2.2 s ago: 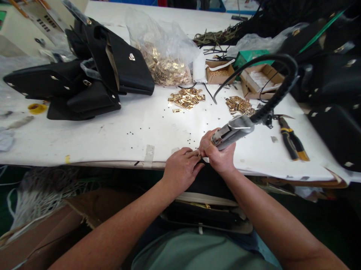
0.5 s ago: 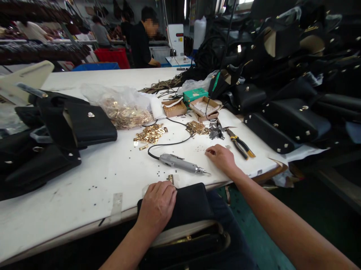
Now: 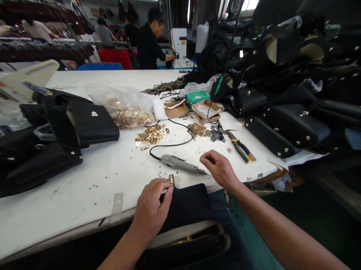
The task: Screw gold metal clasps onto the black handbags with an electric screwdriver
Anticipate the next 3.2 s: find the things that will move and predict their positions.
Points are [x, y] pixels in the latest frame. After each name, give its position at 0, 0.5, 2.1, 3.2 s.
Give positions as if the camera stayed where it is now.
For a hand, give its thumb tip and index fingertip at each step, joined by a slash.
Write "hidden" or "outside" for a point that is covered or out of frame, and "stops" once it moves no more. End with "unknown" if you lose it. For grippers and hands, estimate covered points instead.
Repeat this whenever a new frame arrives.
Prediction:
black handbag: [186, 224] [176, 244] [176, 244] [177, 215]
left hand: [172, 188]/[173, 190] [157, 212]/[163, 214] outside [163, 191]/[163, 193]
right hand: [200, 160]/[201, 163] [152, 214]/[153, 218] [161, 252]/[168, 245] [168, 142]/[168, 140]

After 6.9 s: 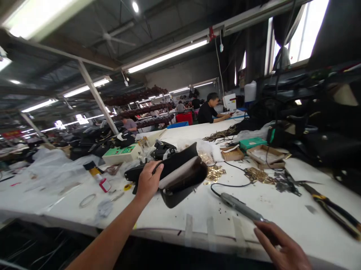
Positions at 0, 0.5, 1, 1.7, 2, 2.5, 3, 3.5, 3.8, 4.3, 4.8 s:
black handbag: [180, 175] outside outside [246, 258] [245, 254] [242, 259] outside outside [261, 265] [257, 264] [257, 264]
gold metal clasp: hidden hidden hidden hidden [207, 181] [206, 183] [232, 206] [254, 217] [250, 214] [246, 212] [247, 214]
left hand: [162, 165]/[163, 162] [218, 250]/[225, 245] outside/[243, 259] [230, 223]/[230, 226] [226, 224]/[225, 228] [222, 229]/[225, 230] [237, 238]/[240, 236] [249, 223]/[250, 222] [249, 220]/[248, 216] [244, 216]/[246, 212] [246, 217]/[249, 218]
right hand: [256, 231]/[255, 224] [279, 266]/[264, 259] outside [211, 182]/[210, 182] [207, 182]/[208, 183] [208, 186]/[209, 188] [237, 210]/[234, 208] [258, 221]/[254, 207] [252, 213]/[252, 213] [250, 216]/[245, 211] [251, 218]/[246, 214]

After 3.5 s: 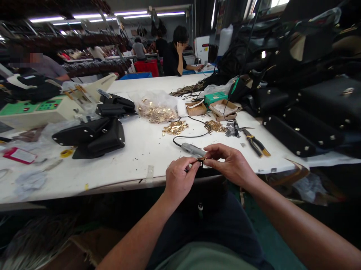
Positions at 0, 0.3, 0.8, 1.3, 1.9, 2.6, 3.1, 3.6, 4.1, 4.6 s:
black handbag: [203, 191] [201, 188] [197, 187] [198, 187] [205, 206] [194, 202] stops
gold metal clasp: [202, 159] [200, 158] [197, 157] [197, 158] [203, 184] [188, 165] stops
left hand: [198, 164]/[199, 164] [198, 162]/[198, 159] [195, 160]/[197, 156] [196, 161]/[199, 160] [199, 198]/[200, 198] [187, 176]/[185, 176] [186, 177]/[189, 171] stops
right hand: [205, 161]/[204, 151] [201, 156]/[202, 156] [199, 159]/[196, 156] [200, 160]/[197, 158] [204, 182]/[201, 178] [189, 164]/[187, 162] [190, 162]/[185, 163] [189, 161]/[186, 160] [191, 166]/[188, 161] [192, 166]/[188, 163]

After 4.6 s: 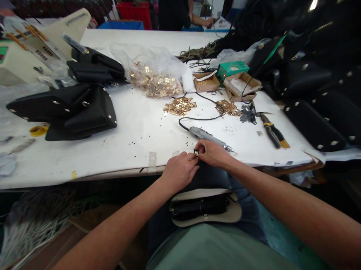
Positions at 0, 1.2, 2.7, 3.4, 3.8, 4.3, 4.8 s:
black handbag: [204, 197] [204, 197] [204, 197] [206, 185] [208, 177] [209, 177] [203, 196]
gold clasp backing plate: hidden hidden hidden hidden hidden [227, 109] [222, 128]
right hand: [201, 155]/[198, 151] [201, 157]/[198, 152] [199, 155]/[196, 150] [231, 133]/[228, 134] [236, 113]/[235, 112] [231, 112]/[230, 113] [224, 122]/[222, 123]

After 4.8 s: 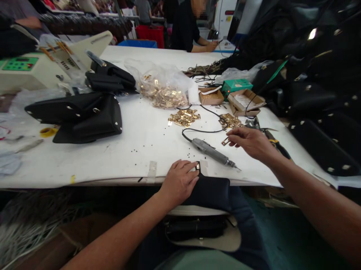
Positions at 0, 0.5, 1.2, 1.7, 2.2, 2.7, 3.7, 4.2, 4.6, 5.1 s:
gold clasp backing plate: [226, 142] [198, 166] stops
right hand: [228, 137]/[226, 136] [200, 160]/[196, 162] [201, 160]/[197, 160] [200, 163]/[198, 164] [199, 157]/[196, 162] [201, 161]/[199, 164] [200, 161]/[197, 163] [202, 160]/[198, 159] [211, 163]/[208, 162] [201, 165]/[198, 163]

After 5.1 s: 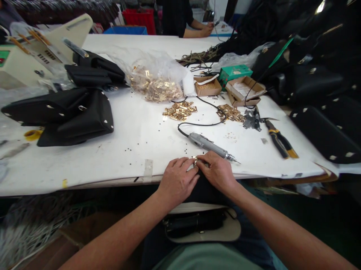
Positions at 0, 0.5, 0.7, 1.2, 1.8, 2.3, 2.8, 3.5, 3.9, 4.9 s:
gray electric screwdriver: [209, 146] [209, 146] [209, 146] [209, 146] [274, 105] [271, 108] [272, 109] [223, 140] [221, 139] [224, 140]
black handbag: [201, 208] [201, 208] [202, 209] [204, 206] [203, 203] [206, 198] [205, 200] [200, 210] stops
right hand: [199, 161]/[196, 159] [198, 162]/[194, 159] [198, 162]/[195, 159] [206, 157]/[205, 149] [268, 110]/[257, 112] [252, 107]/[250, 116] [253, 106]/[252, 115] [213, 132]/[214, 140] [210, 132]/[213, 142] [213, 135]/[214, 145]

